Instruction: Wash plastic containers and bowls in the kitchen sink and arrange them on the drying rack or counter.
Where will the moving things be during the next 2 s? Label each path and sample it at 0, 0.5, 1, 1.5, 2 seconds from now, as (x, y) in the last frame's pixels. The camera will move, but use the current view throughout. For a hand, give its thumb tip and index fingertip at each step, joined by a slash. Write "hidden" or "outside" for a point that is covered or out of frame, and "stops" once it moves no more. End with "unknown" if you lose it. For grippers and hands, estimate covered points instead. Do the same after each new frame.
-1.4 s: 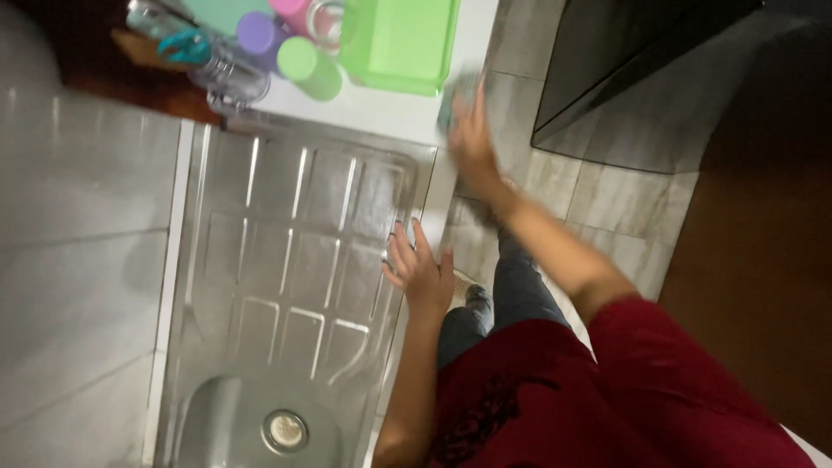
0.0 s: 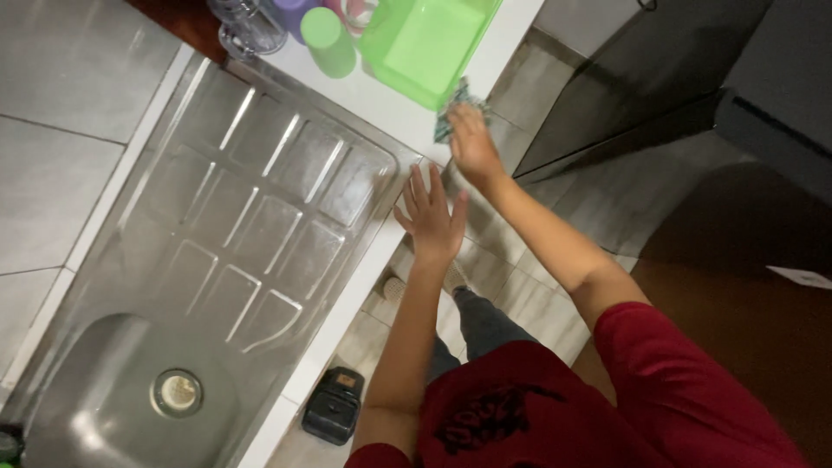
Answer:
green patterned cleaning cloth: (458, 112) (515, 42) (354, 193) (285, 308) (267, 286)
left hand: (465, 196)/(431, 169) (463, 202)/(431, 182) (364, 268)/(328, 259) (315, 305)/(274, 299) (301, 307)/(259, 302)
right hand: (461, 132)/(455, 109) (513, 53)/(511, 34) (368, 219)/(348, 192) (311, 284)/(305, 273) (282, 284)/(258, 265)

